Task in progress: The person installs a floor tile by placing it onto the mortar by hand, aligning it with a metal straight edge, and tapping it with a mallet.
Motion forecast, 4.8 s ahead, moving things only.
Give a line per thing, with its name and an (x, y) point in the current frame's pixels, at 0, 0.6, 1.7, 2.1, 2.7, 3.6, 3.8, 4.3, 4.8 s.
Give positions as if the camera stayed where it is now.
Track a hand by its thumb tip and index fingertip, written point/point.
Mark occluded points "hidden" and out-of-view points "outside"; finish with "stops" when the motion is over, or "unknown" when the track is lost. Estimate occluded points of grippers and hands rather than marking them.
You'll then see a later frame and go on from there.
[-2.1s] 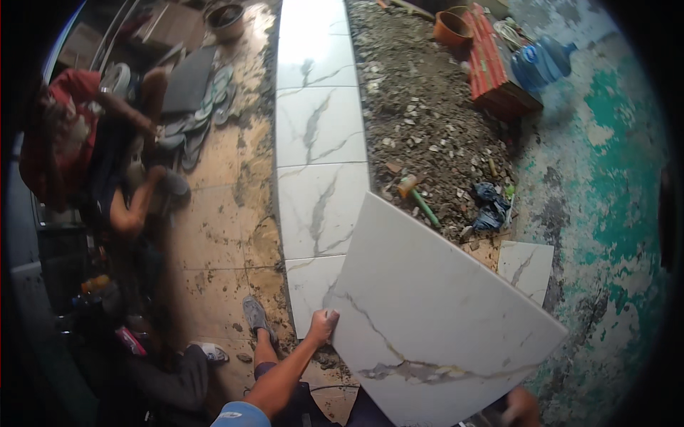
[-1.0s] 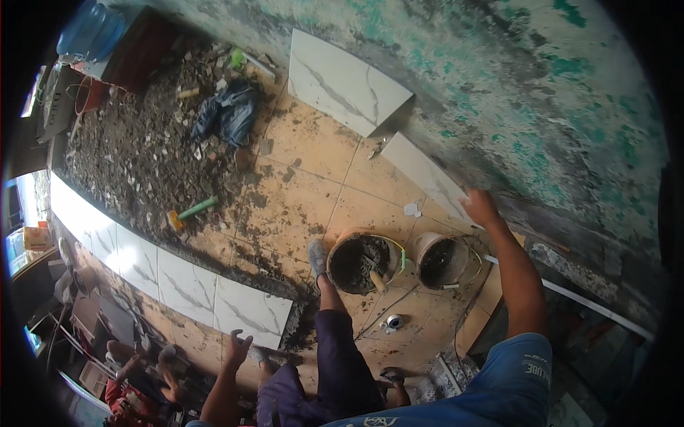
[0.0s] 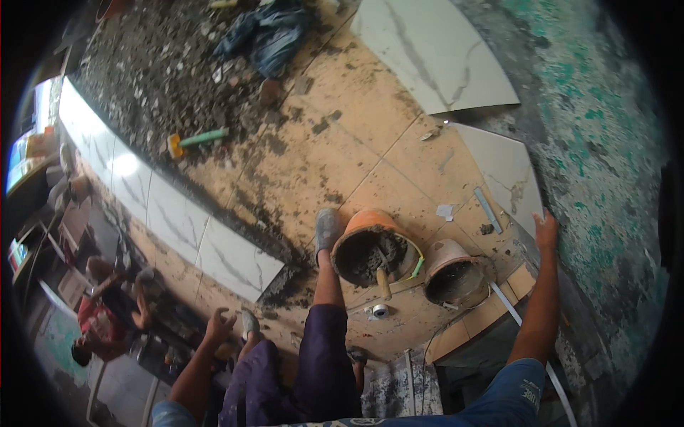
white marble-pattern tile: (502, 176) (521, 168) (514, 176) stops
left hand: (235, 318)/(227, 310) (245, 328)/(238, 322) (276, 378)/(272, 368) (267, 383)/(265, 374) (262, 391)/(259, 385) (259, 398)/(259, 389) stops
right hand: (537, 214)/(543, 210) (558, 207)/(569, 205) (303, 292)/(315, 265) (221, 391)/(208, 369) (312, 386)/(320, 369) (288, 398)/(295, 387) (287, 395)/(291, 386) (293, 399)/(305, 392) (292, 402)/(305, 393)

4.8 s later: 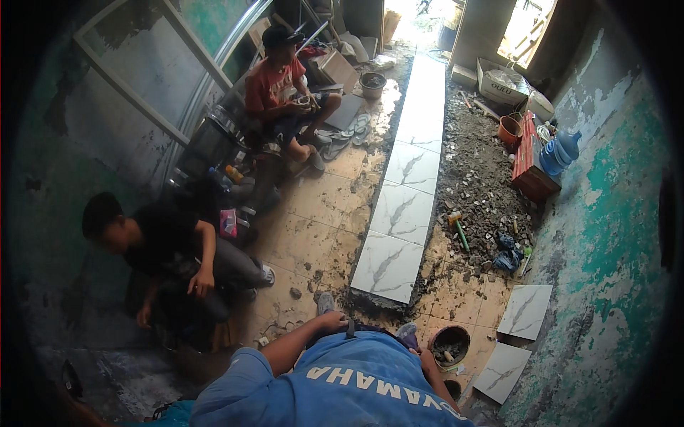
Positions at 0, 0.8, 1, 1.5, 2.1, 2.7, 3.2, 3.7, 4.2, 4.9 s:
green-handled rubber mallet: (460, 231) (460, 231) (460, 231) (460, 231) (460, 231) (459, 229) (456, 235) (413, 264) (404, 272) (390, 289)
left hand: (347, 325)/(342, 324) (339, 336)/(333, 336) (334, 338)/(327, 339) (318, 357)/(317, 358) (382, 267)/(391, 245) (383, 261)/(392, 237) (384, 261)/(394, 238) unknown
right hand: (409, 350)/(414, 353) (400, 357)/(407, 361) (395, 360)/(402, 364) (390, 380)/(393, 387) (456, 263)/(465, 258) (462, 243)/(471, 244) (457, 252)/(459, 253) (404, 292)/(409, 294) (391, 297)/(396, 302) (376, 313)/(380, 317)

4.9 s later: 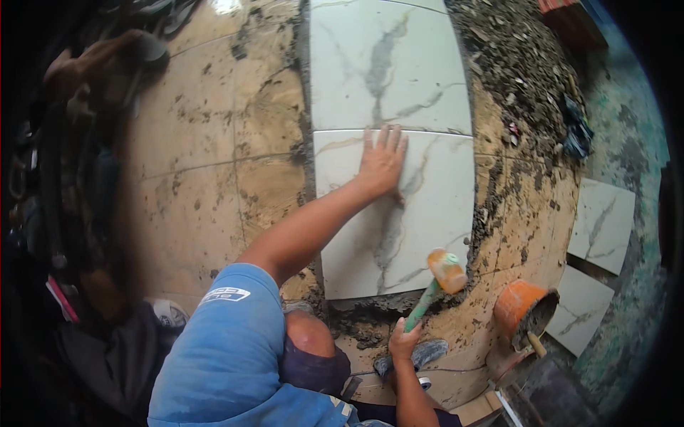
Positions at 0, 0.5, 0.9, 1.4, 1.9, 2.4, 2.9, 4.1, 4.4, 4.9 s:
green-handled rubber mallet: (432, 291) (411, 294) (391, 305) (381, 294) (382, 300) (394, 259) (405, 284) (425, 278) (436, 271) (476, 235)
left hand: (398, 198)/(402, 135) (385, 195)/(389, 130) (374, 189)/(383, 128) unknown
right hand: (401, 318)/(410, 316) (375, 323)/(381, 320) (366, 329)/(372, 327) (383, 326)/(394, 319) (384, 325)/(396, 318) (395, 287)/(405, 285) (399, 305)/(410, 303) (417, 302)/(430, 299) (421, 297)/(434, 296) (433, 266)/(442, 268)

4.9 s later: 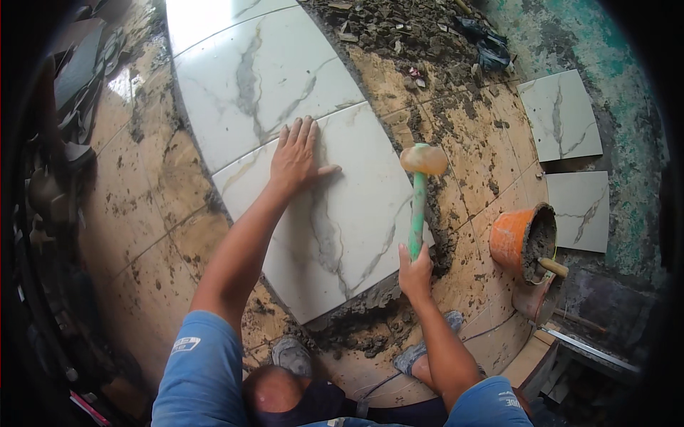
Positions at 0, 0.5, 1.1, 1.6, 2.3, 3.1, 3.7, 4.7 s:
green-handled rubber mallet: (420, 194) (402, 261) (362, 306) (411, 263) (422, 305) (408, 303) (405, 282) (417, 287)
right hand: (399, 247)/(412, 244) (398, 300)/(409, 297) (373, 338)/(383, 329) (401, 302)/(416, 294) (403, 326)/(417, 319) (399, 328)/(412, 320) (406, 315)/(420, 312) (405, 319)/(419, 315)

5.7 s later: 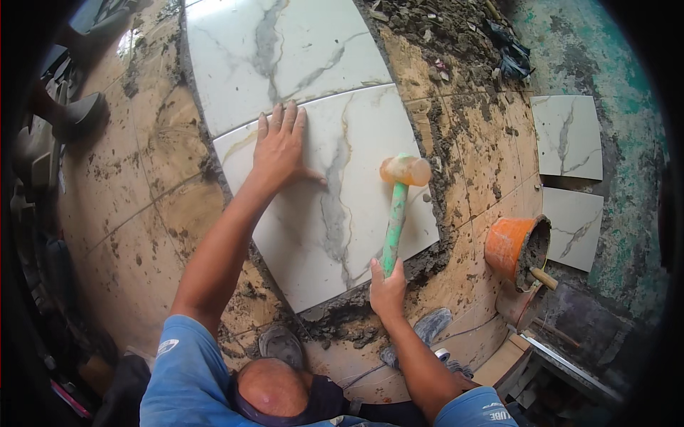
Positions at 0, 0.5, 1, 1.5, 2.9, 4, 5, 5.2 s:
green-handled rubber mallet: (398, 207) (423, 213) (405, 243) (422, 245) (415, 268) (438, 237) (370, 273) (397, 259)
left hand: (321, 180)/(298, 108) (320, 182)/(305, 106) (320, 180)/(303, 104) (319, 181)/(304, 108) (375, 157)/(384, 95) (379, 155)/(386, 90) (379, 151)/(380, 97) (369, 141)/(344, 91)
right hand: (374, 260)/(388, 259) (391, 264)/(405, 262) (384, 294)/(399, 290) (394, 295)/(401, 291) (390, 307)/(401, 308) (407, 285)/(417, 283) (363, 319)/(377, 308) (379, 311)/(394, 303)

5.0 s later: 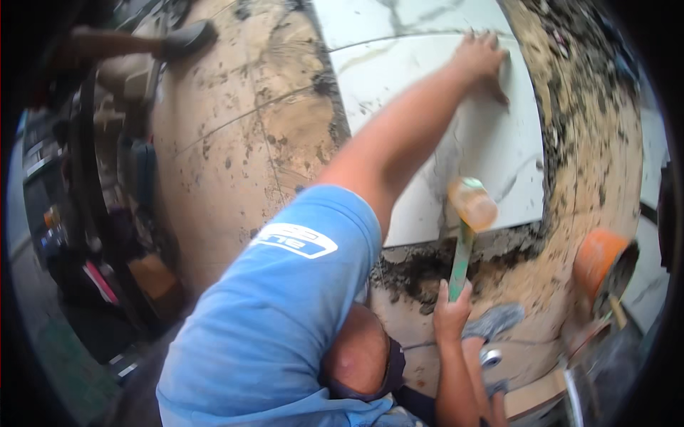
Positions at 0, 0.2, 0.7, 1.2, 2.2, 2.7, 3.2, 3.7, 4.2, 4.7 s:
green-handled rubber mallet: (466, 233) (498, 225) (484, 178) (543, 274) (531, 285) stops
long metal straight edge: (574, 397) (574, 397) (574, 397) (574, 397) (587, 421) (594, 411) (613, 381) (614, 73) outside outside
left hand: (499, 101)/(501, 48) (490, 87)/(465, 33) (410, 66)/(399, 33) (488, 63)/(481, 24) (544, 112)/(548, 90) (498, 83)/(487, 27) (591, 286)/(606, 241) (564, 228)/(560, 199) (552, 113)/(524, 98) (449, 73)/(429, 47)
right hand: (443, 281)/(460, 275) (462, 276)/(480, 274) (462, 230)/(474, 236) (522, 279)/(511, 280) (587, 399)/(576, 407) unknown

